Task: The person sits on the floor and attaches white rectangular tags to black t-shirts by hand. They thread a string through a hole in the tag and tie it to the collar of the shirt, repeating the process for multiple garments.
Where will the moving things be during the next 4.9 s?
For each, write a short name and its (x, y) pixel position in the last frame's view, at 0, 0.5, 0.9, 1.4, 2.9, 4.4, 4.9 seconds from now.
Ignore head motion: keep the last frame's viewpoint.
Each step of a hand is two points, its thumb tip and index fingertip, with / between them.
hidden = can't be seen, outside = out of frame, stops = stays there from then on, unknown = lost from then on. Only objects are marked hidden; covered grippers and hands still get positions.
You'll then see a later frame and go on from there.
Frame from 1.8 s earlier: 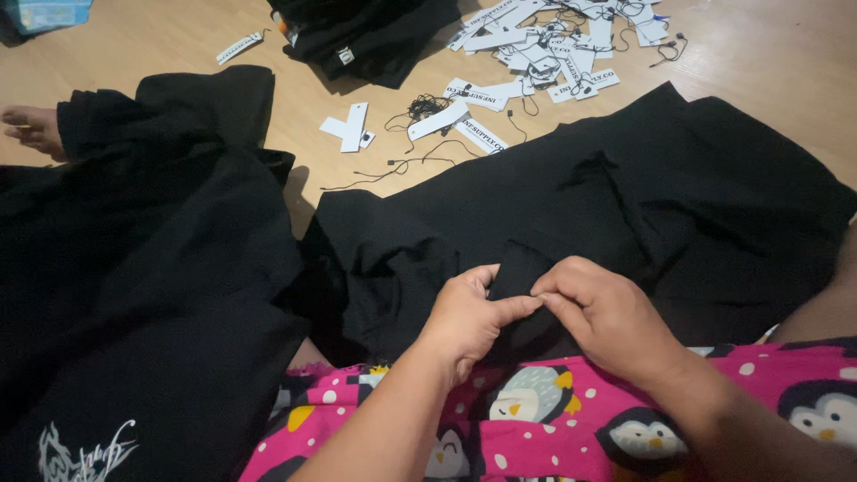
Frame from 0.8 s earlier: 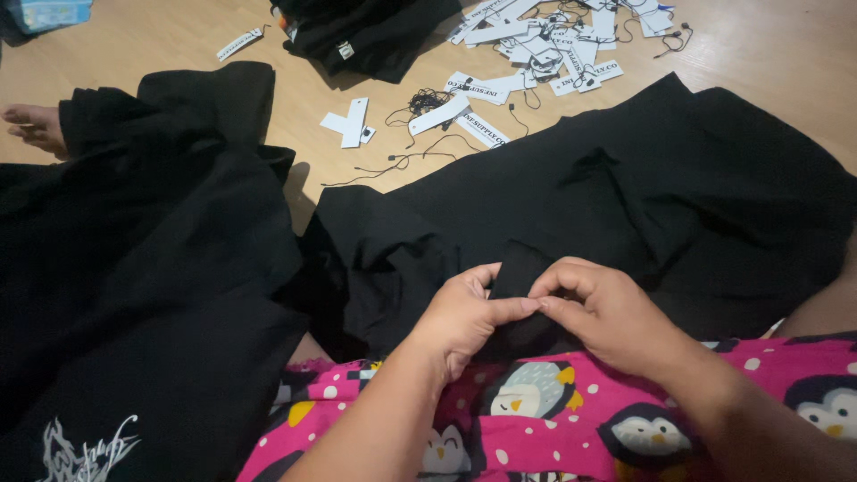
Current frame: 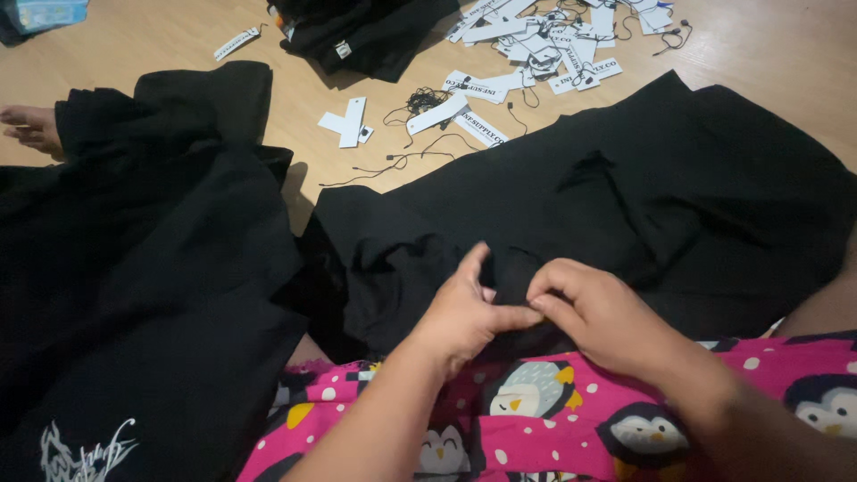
left hand: (538, 320)/(502, 252) (524, 286)/(528, 288) (519, 281)/(512, 295) (472, 240)/(482, 254) (490, 253)/(495, 267) (522, 254)/(531, 264) (515, 244)/(522, 253)
right hand: (541, 296)/(529, 306) (539, 286)/(532, 288) (534, 294)/(519, 285) (546, 281)/(547, 284) (563, 256)/(562, 259) (542, 264)/(528, 244) (543, 259)/(534, 247)

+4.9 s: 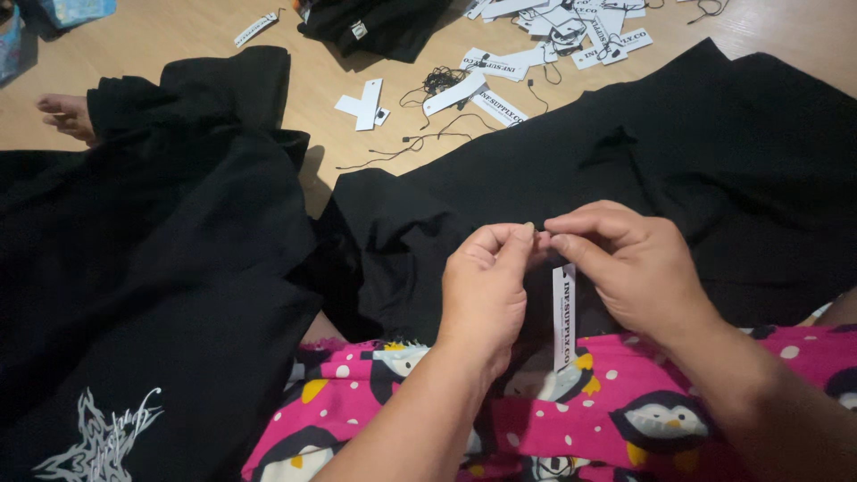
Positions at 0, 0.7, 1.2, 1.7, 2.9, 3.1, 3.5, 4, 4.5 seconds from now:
white rectangular tag with black string: (565, 316) (564, 315) (565, 317) (577, 324) (587, 331) (590, 331) (583, 319) stops
left hand: (529, 226)/(537, 236) (538, 232)/(548, 238) (537, 236)/(549, 240) (543, 239)/(545, 242) (548, 257)/(535, 254) (547, 272)/(535, 268) (533, 233)/(537, 242) (535, 237)/(546, 247) (540, 237)/(545, 247)
right hand: (559, 242)/(549, 229) (557, 239)/(551, 226) (553, 240)/(550, 229) (551, 239)/(540, 231) (551, 253)/(543, 268) (553, 265)/(545, 280) (558, 240)/(543, 245) (559, 242)/(546, 253) (555, 238)/(543, 232)

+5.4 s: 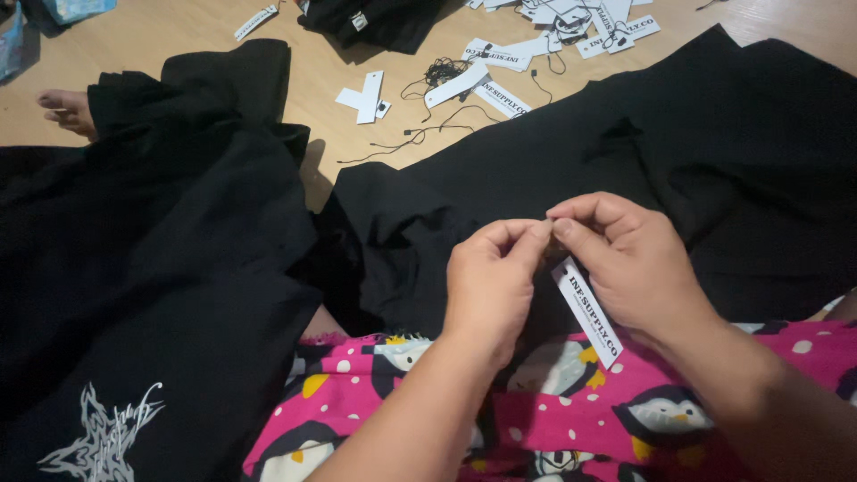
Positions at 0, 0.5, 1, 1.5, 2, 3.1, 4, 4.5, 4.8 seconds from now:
white rectangular tag with black string: (587, 312) (586, 314) (586, 316) (588, 318) (587, 316) (588, 316) (582, 335) (579, 340) (577, 342)
left hand: (544, 226)/(553, 233) (549, 237)/(553, 239) (535, 226)/(543, 242) (535, 225)/(540, 243) (540, 229)/(546, 246) (531, 234)/(544, 239) (529, 244)/(540, 260) (528, 266)/(540, 276) (531, 277)/(540, 278)
right hand: (555, 227)/(546, 223) (553, 232)/(549, 232) (552, 230)/(547, 232) (551, 226)/(545, 227) (552, 228)/(551, 242) (561, 237)/(549, 240) (545, 245)/(537, 257) (549, 271)/(536, 257) (546, 280)/(535, 265)

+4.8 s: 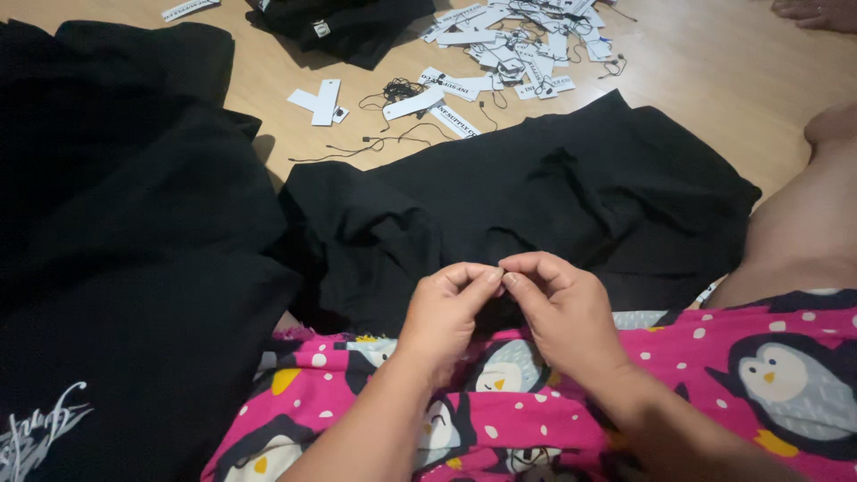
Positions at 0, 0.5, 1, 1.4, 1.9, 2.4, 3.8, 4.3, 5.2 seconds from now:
left hand: (496, 273)/(503, 275) (496, 282)/(499, 274) (499, 284)/(498, 279) (501, 290)/(501, 290) (488, 285)/(495, 289) (475, 273)/(488, 285) (486, 284)/(489, 285) (485, 278)/(494, 283) (503, 272)/(507, 280)
right hand: (510, 275)/(501, 262) (500, 282)/(493, 269) (501, 284)/(496, 279) (495, 290)/(491, 283) (499, 297)/(499, 285) (491, 278)/(484, 271) (501, 290)/(493, 291) (504, 284)/(496, 280) (518, 279)/(505, 277)

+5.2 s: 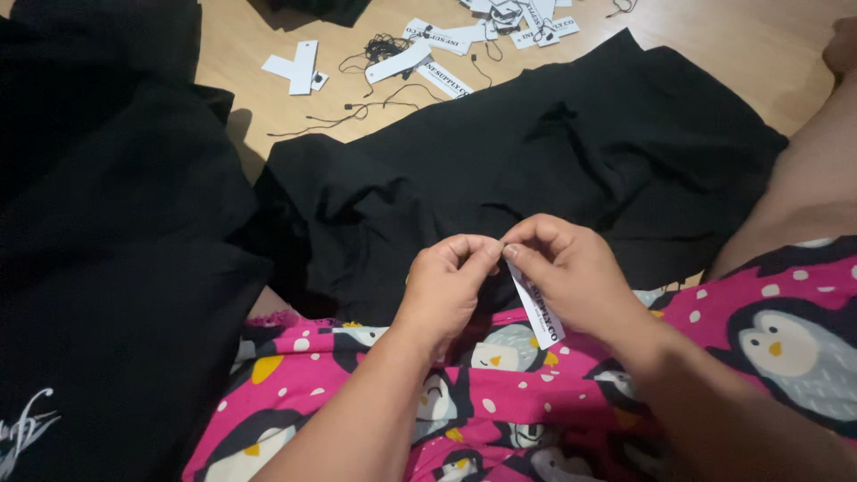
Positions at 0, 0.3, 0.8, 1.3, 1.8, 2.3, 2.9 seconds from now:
left hand: (499, 244)/(503, 251) (503, 243)/(507, 241) (495, 244)/(497, 241) (489, 254)/(493, 262) (489, 253)/(496, 262) (496, 265)/(496, 267) (488, 252)/(490, 253)
right hand: (514, 251)/(500, 249) (518, 245)/(507, 239) (507, 256)/(493, 239) (508, 261)/(496, 257) (494, 252)/(492, 257) (500, 252)/(497, 255) (504, 242)/(496, 247)

